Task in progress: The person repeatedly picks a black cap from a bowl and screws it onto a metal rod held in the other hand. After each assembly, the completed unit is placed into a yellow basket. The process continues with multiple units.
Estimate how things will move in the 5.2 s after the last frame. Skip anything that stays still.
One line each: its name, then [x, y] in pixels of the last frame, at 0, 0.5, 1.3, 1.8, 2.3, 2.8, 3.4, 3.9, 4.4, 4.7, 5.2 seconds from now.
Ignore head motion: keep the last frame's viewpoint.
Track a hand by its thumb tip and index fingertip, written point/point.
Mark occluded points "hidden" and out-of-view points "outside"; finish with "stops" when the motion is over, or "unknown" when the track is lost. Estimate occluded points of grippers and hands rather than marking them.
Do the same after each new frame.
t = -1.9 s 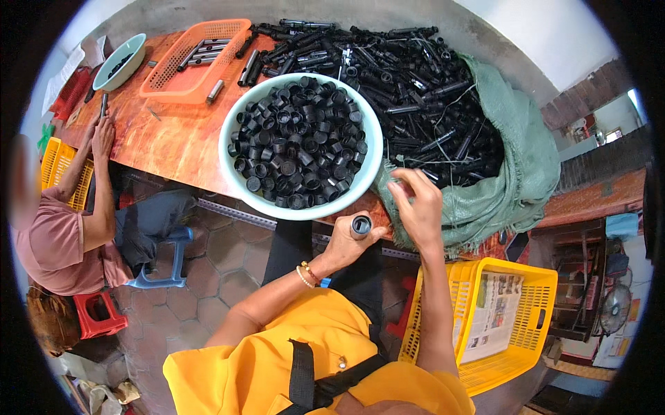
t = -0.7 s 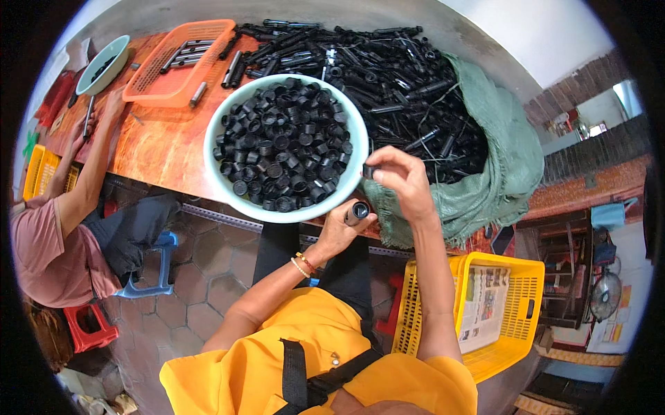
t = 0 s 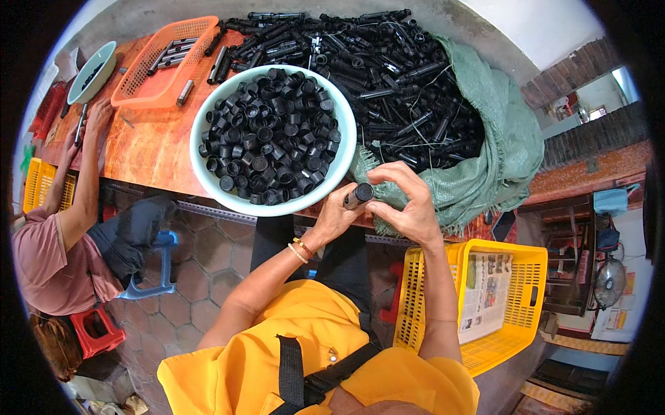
grey metal tube: [354, 198] [355, 203] [355, 203] [354, 201] [355, 205] [354, 206] hidden hidden [370, 222] [378, 242] [377, 269]
left hand: [370, 204]/[366, 195] [371, 208]/[370, 195] [372, 206]/[363, 201] [370, 208]/[362, 200] [372, 209]/[368, 196] [371, 212]/[368, 199] [362, 209]/[360, 190] [361, 215]/[360, 197] [368, 234]/[364, 217] [367, 246]/[371, 238] [365, 270]/[370, 264]
right hand: [373, 200]/[373, 179] [375, 205]/[363, 189] [367, 206]/[376, 191] [364, 204]/[378, 189] [372, 205]/[367, 189] [370, 209]/[366, 189] [327, 180]/[339, 187] [331, 181]/[342, 191] [378, 201]/[378, 215] [399, 220]/[393, 233] [399, 245]/[383, 255]

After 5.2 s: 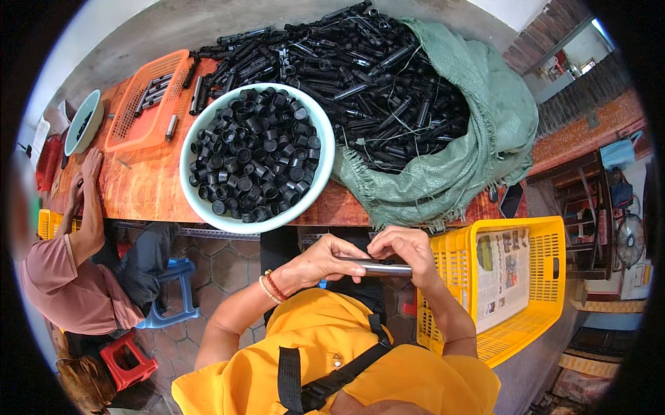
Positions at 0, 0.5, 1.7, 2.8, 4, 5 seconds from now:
newspaper sheet: [502, 278] [502, 278] [502, 278] [483, 274] [489, 289] [528, 328]
left hand: [363, 270]/[369, 263] [365, 277]/[366, 263] [117, 121]/[121, 114] [142, 108]/[144, 94] [175, 122]/[179, 116] [187, 109]/[192, 101]
right hand: [390, 241]/[377, 254] [402, 228]/[375, 255] [414, 248]/[409, 246] [472, 310]/[472, 321] [496, 300]/[500, 294] [542, 338]/[546, 337]

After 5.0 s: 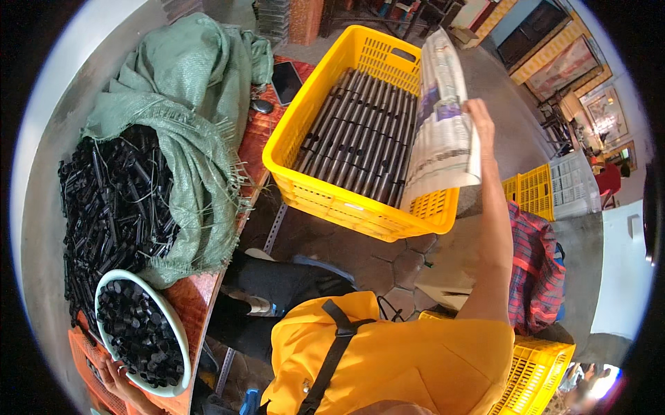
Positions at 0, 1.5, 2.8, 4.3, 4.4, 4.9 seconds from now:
newspaper sheet: [442, 124] [441, 158] [446, 182] stops
yellow plastic basket: [364, 135] [364, 135] [364, 135] [366, 159] [367, 156] [351, 155]
left hand: [105, 362]/[101, 355] [136, 373]/[135, 365] [365, 233]/[362, 206] [358, 204]/[355, 196] [359, 203]/[355, 195] [321, 218]/[324, 209]
right hand: [464, 115]/[466, 110] [451, 137]/[472, 124] [369, 247]/[355, 246] [398, 231]/[384, 229] [398, 230]/[383, 229] [379, 250]/[360, 241]

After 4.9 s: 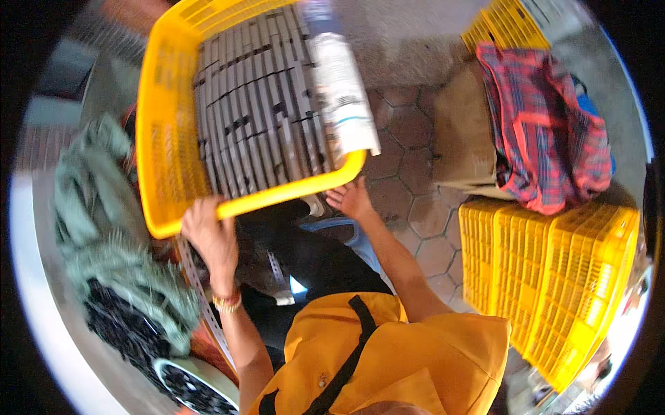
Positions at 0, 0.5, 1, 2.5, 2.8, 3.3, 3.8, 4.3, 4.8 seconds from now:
yellow plastic basket: [249, 109] [258, 101] [258, 118] [219, 149] [214, 153] stops
left hand: [226, 210]/[221, 200] [234, 225]/[217, 225] [255, 225]/[235, 227] [261, 250]/[230, 238] [268, 294]/[263, 291] [259, 307]/[255, 304] [246, 301]/[246, 298] [251, 315]/[249, 311] [245, 330]/[243, 326]
right hand: [361, 173]/[337, 175] [339, 142]/[324, 143] [349, 112]/[348, 115] outside [220, 173]/[207, 141] [234, 213]/[226, 206] [221, 145]/[227, 142] [246, 174]/[235, 175] [174, 165]/[153, 156]

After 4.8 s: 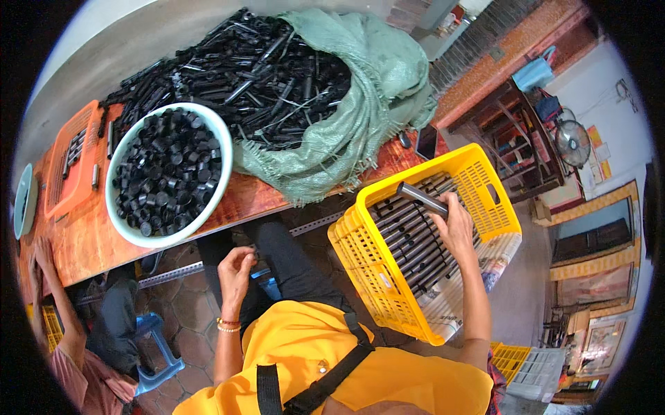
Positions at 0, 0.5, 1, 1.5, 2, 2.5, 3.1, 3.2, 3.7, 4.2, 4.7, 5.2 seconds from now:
grey metal tube: [423, 199] [245, 219] [158, 228] [164, 219] [194, 187] [206, 173] [206, 182] [190, 180] [201, 178] [207, 171] [212, 177] [220, 179]
black plastic insert rod: hidden hidden hidden [302, 56] [264, 129] [251, 173] [252, 177] [249, 177] [264, 220] [261, 221] [260, 231] [262, 234]
left hand: [254, 254]/[255, 251] [251, 219]/[267, 210] [143, 223]/[161, 214] [152, 212]/[170, 206] [199, 177]/[207, 167] [229, 166]/[232, 164] [221, 170]/[227, 166] [197, 165]/[209, 169] [182, 167]/[210, 175] [197, 159]/[221, 172] [202, 164]/[225, 179] [212, 168]/[234, 185]
right hand: [433, 214]/[443, 202] [265, 252]/[267, 229] [274, 94]/[270, 81] [315, 50]/[311, 48] [299, 123]/[291, 109] [269, 192]/[261, 177] [252, 187]/[254, 184] [255, 185]/[256, 191] [256, 207]/[256, 225] [248, 203]/[246, 220] [250, 215]/[245, 228] [257, 219]/[252, 233]

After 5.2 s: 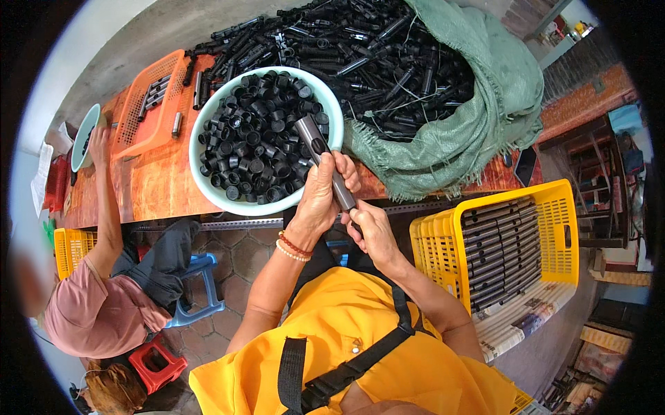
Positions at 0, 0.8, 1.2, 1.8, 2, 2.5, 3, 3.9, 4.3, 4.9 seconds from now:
grey metal tube: [326, 164] [322, 157] [320, 165] [315, 169] [303, 167] [323, 173] [342, 185] [339, 178] [330, 178] [331, 176]
black plastic insert rod: [356, 225] [370, 215] [366, 214] [361, 211] [371, 210] [392, 220] [396, 224] [382, 209] [378, 206] [367, 221]
left hand: [321, 152]/[340, 172] [320, 134]/[334, 152] [328, 142]/[326, 168] [322, 146]/[319, 170] [305, 142]/[303, 168] [324, 147]/[321, 175] [352, 163]/[348, 188] [343, 154]/[340, 180] [337, 154]/[334, 182] [319, 148]/[331, 174]
right hand: [355, 210]/[346, 222] [362, 223]/[374, 217] [365, 224]/[378, 218] [364, 222]/[376, 213] [378, 219]/[388, 186] [461, 214]/[432, 166] [443, 196]/[414, 150] [429, 189]/[404, 168] [442, 191]/[420, 164] [368, 224]/[382, 204]

